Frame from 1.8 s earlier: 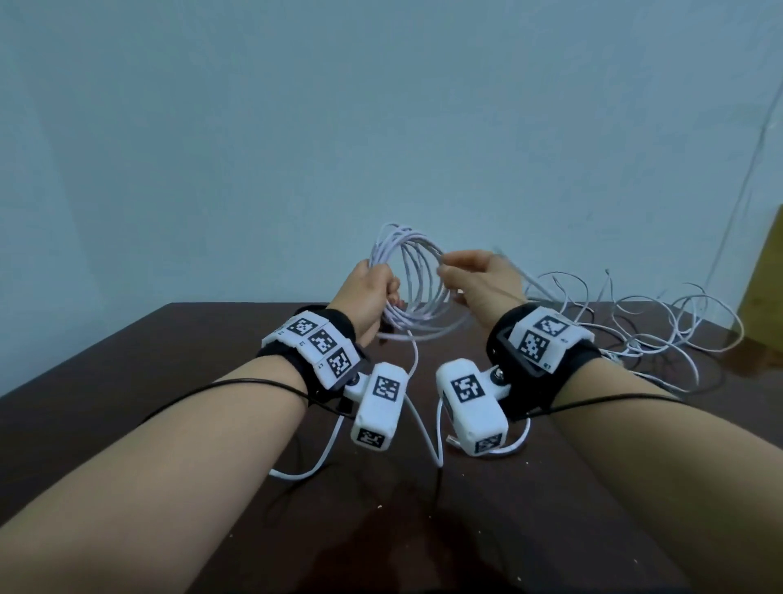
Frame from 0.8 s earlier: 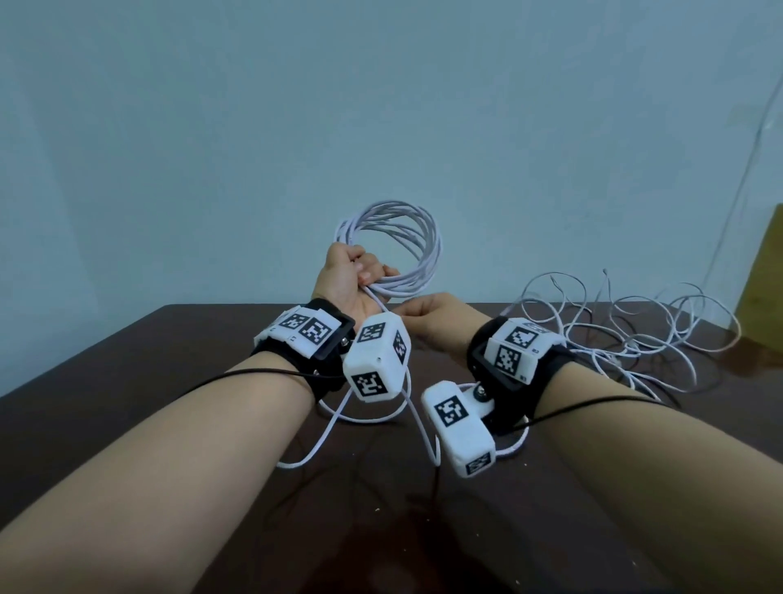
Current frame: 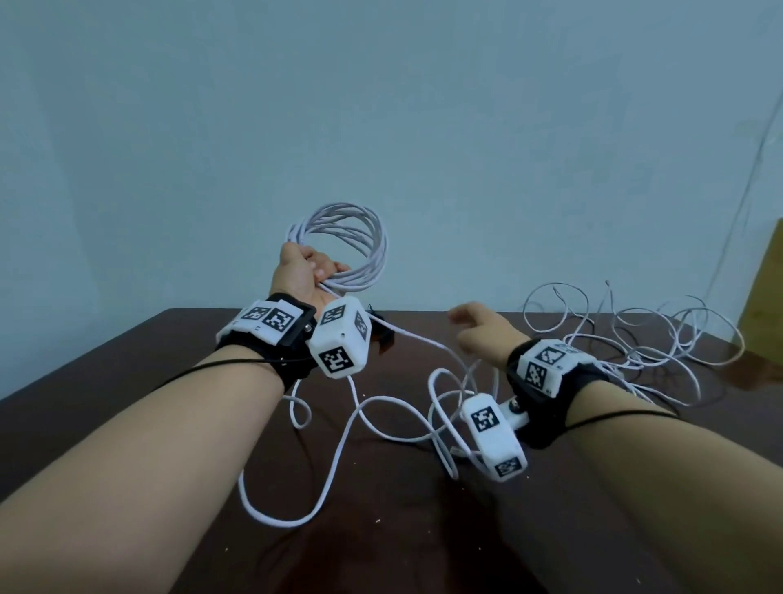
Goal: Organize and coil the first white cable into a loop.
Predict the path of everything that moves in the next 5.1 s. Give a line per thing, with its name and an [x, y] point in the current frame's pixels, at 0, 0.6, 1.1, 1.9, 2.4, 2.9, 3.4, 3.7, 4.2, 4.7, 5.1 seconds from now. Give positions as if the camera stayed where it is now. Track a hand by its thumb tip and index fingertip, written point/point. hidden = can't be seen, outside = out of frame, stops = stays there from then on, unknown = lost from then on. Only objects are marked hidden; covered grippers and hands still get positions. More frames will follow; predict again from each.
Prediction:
white network cable: [343, 246] [377, 272] [409, 274] [391, 283] [353, 254] [413, 270] [412, 275] [406, 254] [373, 245] [378, 277] [408, 280]
left hand: [313, 250]/[306, 261] [352, 262]/[357, 264] [420, 297]/[406, 294] [379, 273]/[381, 287] [336, 248]/[328, 261] [420, 268]/[412, 283] [447, 263]/[432, 313] [428, 282]/[414, 295] [350, 214]/[341, 232] [377, 250]/[357, 274] [431, 291]/[412, 306]
right hand: [461, 341]/[444, 319] [447, 290]/[438, 291] [439, 279]/[426, 288] [412, 316]/[423, 283] [445, 302]/[467, 327] [453, 287]/[447, 289] [461, 235]/[417, 272] [448, 244]/[425, 264] [416, 342]/[425, 320] [465, 300]/[465, 307] [469, 281]/[449, 287]

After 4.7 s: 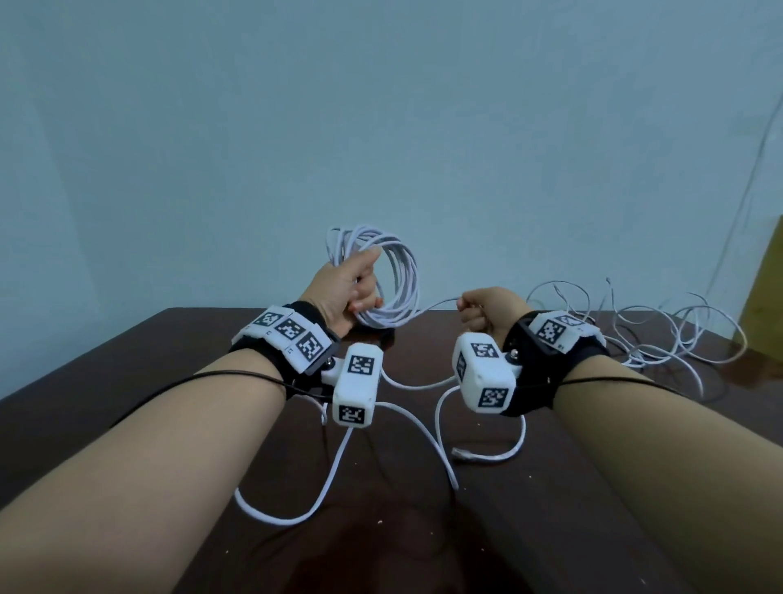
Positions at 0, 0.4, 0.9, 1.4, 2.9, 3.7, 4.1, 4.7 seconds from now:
white network cable: [379, 276] [409, 278] [407, 275] [426, 284] [366, 251] [405, 288] [405, 297] [426, 295]
left hand: [378, 249]/[358, 272] [433, 290]/[413, 305] [439, 322]/[431, 317] [427, 295]/[408, 302] [348, 221]/[343, 240] [427, 255]/[408, 286] [409, 306]/[408, 297] [435, 280]/[420, 292]
right hand: [467, 298]/[467, 306] [471, 280]/[451, 285] [442, 261]/[429, 274] [409, 318]/[439, 280] [470, 307]/[485, 329] [436, 264]/[435, 276] [424, 267]/[429, 283] [444, 243]/[429, 281]

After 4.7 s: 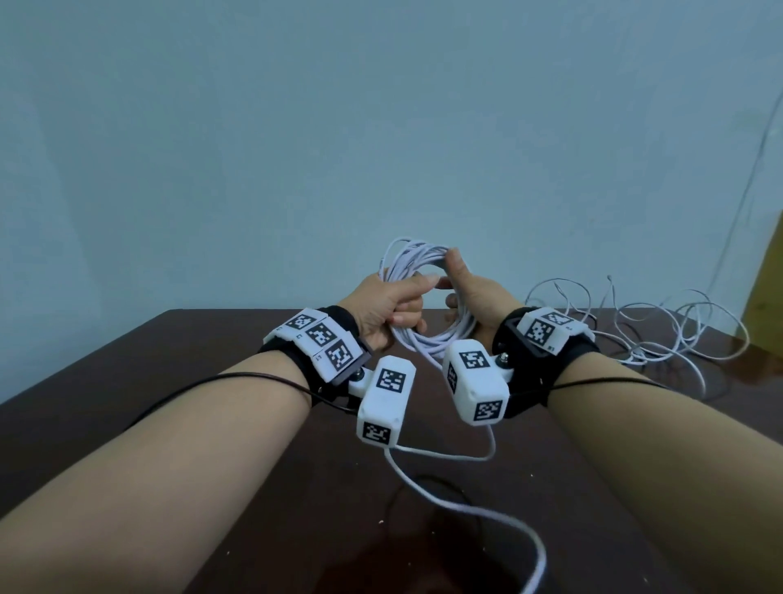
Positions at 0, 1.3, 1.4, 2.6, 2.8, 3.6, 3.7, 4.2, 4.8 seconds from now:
white network cable: [425, 294] [400, 294] [407, 299] [421, 306] [411, 303] [372, 279] [382, 289] [419, 312] [411, 322]
left hand: [433, 279]/[418, 292] [412, 272]/[393, 292] [424, 278]/[403, 296] [410, 266]/[407, 294] [394, 260]/[394, 290] [352, 242]/[353, 271] [369, 249]/[359, 281] [436, 305]/[421, 323] [404, 315]/[402, 332]
right hand: [442, 242]/[428, 280] [466, 288]/[444, 292] [456, 278]/[446, 285] [429, 279]/[439, 305] [423, 277]/[426, 319] [437, 358]/[450, 367] [444, 334]/[464, 346] [464, 286]/[463, 285] [430, 288]/[446, 288]

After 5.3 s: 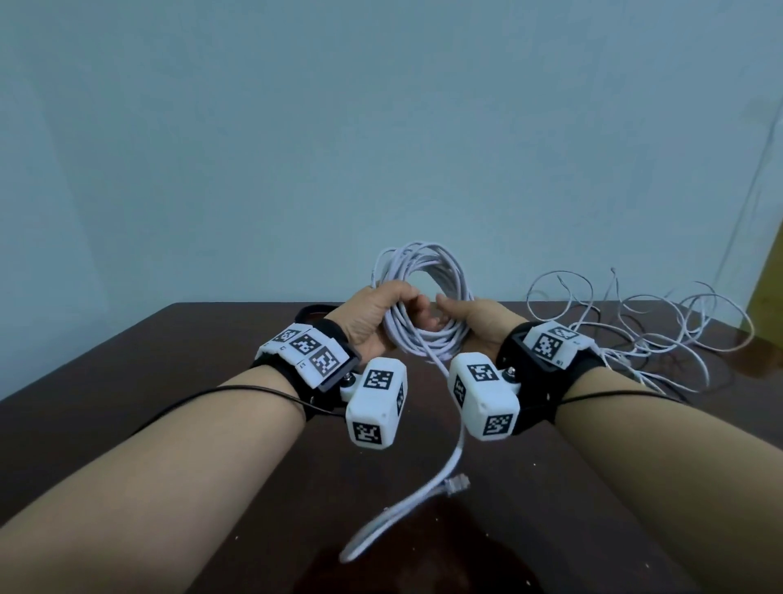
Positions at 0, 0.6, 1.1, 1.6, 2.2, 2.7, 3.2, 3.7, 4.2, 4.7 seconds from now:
white network cable: [422, 298] [392, 272] [359, 254] [378, 290] [407, 309] [394, 319] [394, 306] [402, 299] [403, 320] [351, 310]
left hand: [416, 294]/[417, 299] [377, 235]/[381, 264] [330, 219]/[333, 258] [377, 257]/[360, 285] [435, 332]/[427, 312] [399, 316]/[389, 321] [385, 299]/[378, 309] [388, 267]/[369, 296] [396, 312]/[375, 318] [332, 286]/[328, 299]
right hand: [435, 301]/[427, 308] [419, 319]/[414, 354] [455, 336]/[485, 352] [493, 285]/[483, 305] [440, 292]/[436, 299] [423, 285]/[417, 294] [442, 305]/[437, 313] [460, 261]/[387, 306] [411, 304]/[419, 318] [352, 294]/[365, 306]

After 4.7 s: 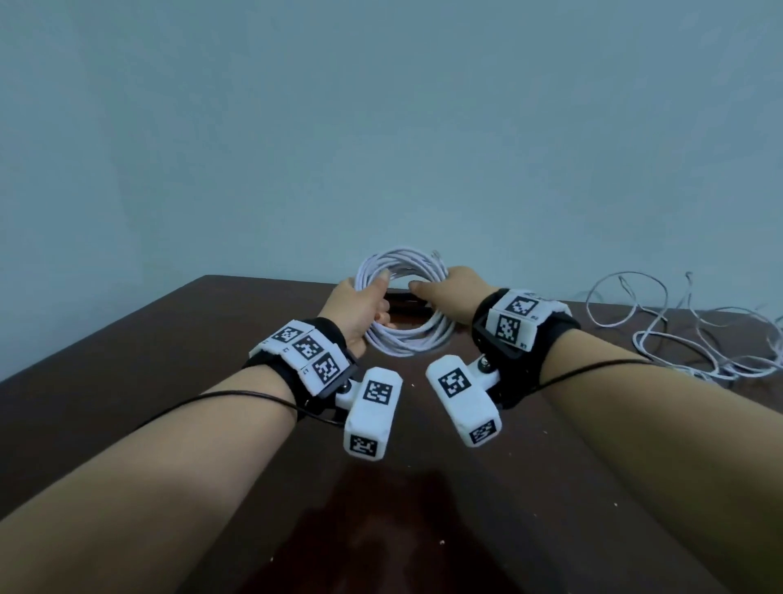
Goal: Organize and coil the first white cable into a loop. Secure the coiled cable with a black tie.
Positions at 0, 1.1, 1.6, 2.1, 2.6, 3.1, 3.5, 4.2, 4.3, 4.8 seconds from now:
white network cable: [404, 301] [356, 293] [441, 320] [452, 319] [462, 319] [476, 320] [485, 324] [485, 322] [487, 319] [501, 312]
black velcro tie: hidden [410, 247] [498, 169] [481, 274] [473, 294] [492, 300] [486, 355] [478, 348] [486, 348] [502, 355]
left hand: [384, 273]/[380, 287] [332, 292]/[343, 307] [406, 309]/[413, 337] [419, 309]/[433, 335] [435, 305]/[434, 332] [452, 304]/[455, 326] [461, 302]/[459, 314] [463, 300]/[461, 315] [472, 298]/[468, 313] [504, 312]/[505, 316]
right hand: [406, 283]/[419, 298] [440, 230]/[441, 237] [570, 88]/[537, 117] [535, 222]/[522, 242] [539, 304]/[527, 313] [512, 279]/[500, 288] [503, 292]/[495, 296] [496, 317]/[491, 326] [500, 311]/[504, 320] [511, 305]/[529, 317]

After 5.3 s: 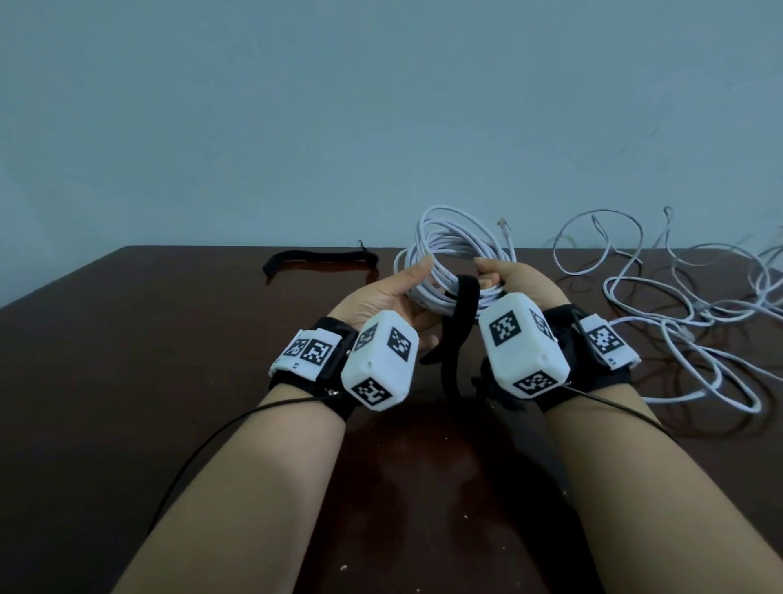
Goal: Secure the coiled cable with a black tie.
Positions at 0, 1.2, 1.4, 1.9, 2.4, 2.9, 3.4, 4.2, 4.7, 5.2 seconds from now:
white network cable: [456, 261] [442, 266] [412, 247] [413, 256] [432, 262] [430, 271] [432, 272] [429, 275] [425, 274] [424, 270]
black velcro tie: [461, 314] [464, 311] [439, 296] [444, 295] [452, 292] [455, 296] [456, 299] [450, 303] [442, 310] [443, 304]
left hand: [439, 260]/[462, 283] [437, 285]/[436, 294] [416, 270]/[422, 286] [413, 273]/[421, 284] [424, 281]/[435, 288] [431, 292]/[432, 291] [429, 292]/[423, 294] [424, 299]/[421, 304] [416, 298]/[411, 306] [415, 293]/[412, 302]
right hand: [471, 265]/[486, 275] [466, 232]/[443, 271] [434, 259]/[416, 293] [446, 309]/[465, 315] [449, 308]/[448, 310] [451, 262]/[420, 281] [453, 287]/[440, 288] [447, 294]/[457, 212] [441, 296]/[430, 269] [445, 304]/[424, 258]

